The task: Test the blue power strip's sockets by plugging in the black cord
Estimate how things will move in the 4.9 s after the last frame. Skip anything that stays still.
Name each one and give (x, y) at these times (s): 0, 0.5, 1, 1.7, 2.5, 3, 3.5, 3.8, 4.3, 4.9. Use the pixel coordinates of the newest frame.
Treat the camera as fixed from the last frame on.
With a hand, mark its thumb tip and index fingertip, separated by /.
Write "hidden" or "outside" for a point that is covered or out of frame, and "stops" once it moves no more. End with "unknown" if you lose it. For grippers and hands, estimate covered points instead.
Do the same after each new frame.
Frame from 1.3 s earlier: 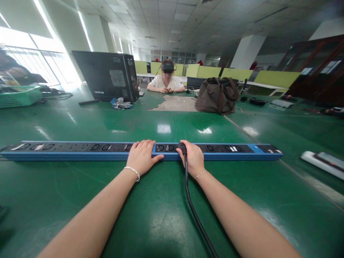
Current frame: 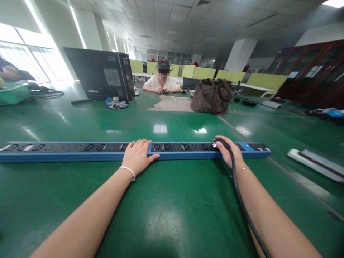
black power cord with plug: (221, 142) (220, 144) (218, 147) (217, 147) (218, 147) (218, 147) (222, 145) (239, 140) (247, 144) (246, 144)
right hand: (217, 142)/(216, 138) (215, 146)/(213, 140) (213, 148)/(210, 142) (213, 149)/(211, 142) (214, 146)/(211, 142) (213, 146)/(213, 140) (218, 142)/(215, 141) (239, 140)/(233, 138) (244, 143)/(240, 142) (243, 142)/(239, 142)

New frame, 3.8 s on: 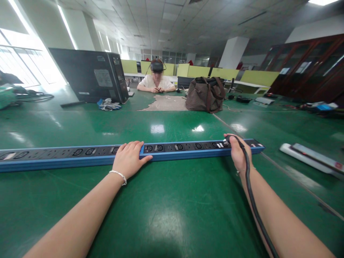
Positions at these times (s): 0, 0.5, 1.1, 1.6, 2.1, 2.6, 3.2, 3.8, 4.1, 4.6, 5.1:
black power cord with plug: (232, 138) (240, 141) (239, 141) (239, 140) (239, 143) (239, 143) (239, 143) (257, 138) (248, 140) (245, 142) (245, 142)
right hand: (232, 137)/(226, 135) (237, 140)/(233, 139) (236, 139)/(232, 139) (236, 139)/(232, 140) (234, 142)/(230, 140) (234, 143)/(231, 140) (234, 143)/(233, 142) (262, 138)/(254, 135) (249, 140)/(245, 138) (245, 141)/(241, 139) unknown

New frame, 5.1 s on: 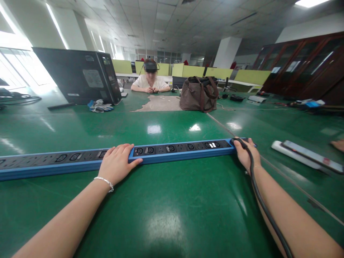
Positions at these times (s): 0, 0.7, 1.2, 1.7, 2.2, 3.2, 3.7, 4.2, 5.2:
black power cord with plug: (237, 141) (237, 141) (236, 142) (237, 141) (250, 137) (231, 140) (229, 141) stops

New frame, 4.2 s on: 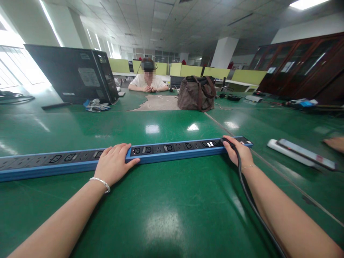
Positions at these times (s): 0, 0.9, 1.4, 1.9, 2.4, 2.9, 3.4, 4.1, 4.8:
black power cord with plug: (226, 141) (226, 141) (228, 142) (228, 141) (232, 136) (205, 142) (203, 142) stops
right hand: (225, 142)/(223, 137) (224, 143)/(223, 137) (224, 142)/(225, 136) (225, 141)/(224, 139) (233, 136)/(230, 133) (203, 142)/(202, 136) (200, 141)/(200, 136) (198, 144)/(197, 139) (198, 144)/(197, 139)

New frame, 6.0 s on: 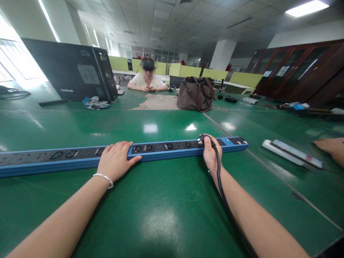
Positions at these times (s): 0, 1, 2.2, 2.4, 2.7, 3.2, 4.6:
black power cord with plug: (206, 138) (163, 144) (159, 146) stops
right hand: (208, 138)/(203, 135) (160, 143)/(159, 138) (157, 147)/(157, 139) (158, 146)/(159, 140) (158, 148)/(159, 140) stops

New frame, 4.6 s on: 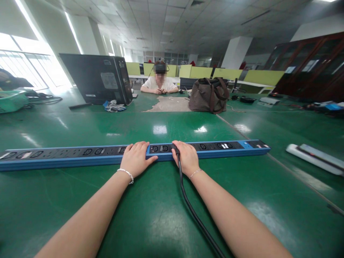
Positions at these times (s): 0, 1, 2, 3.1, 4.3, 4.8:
black power cord with plug: (175, 148) (175, 148) (185, 139) (140, 146) (143, 148) (143, 149)
left hand: (156, 156)/(150, 144) (156, 156)/(149, 144) (156, 156)/(148, 143) (141, 147)/(140, 143) (145, 148)/(143, 144) (145, 146)/(143, 144)
right hand: (173, 150)/(172, 143) (173, 148)/(173, 143) (183, 141)/(184, 133) (170, 151)/(167, 144) (172, 153)/(168, 147) (172, 153)/(167, 150)

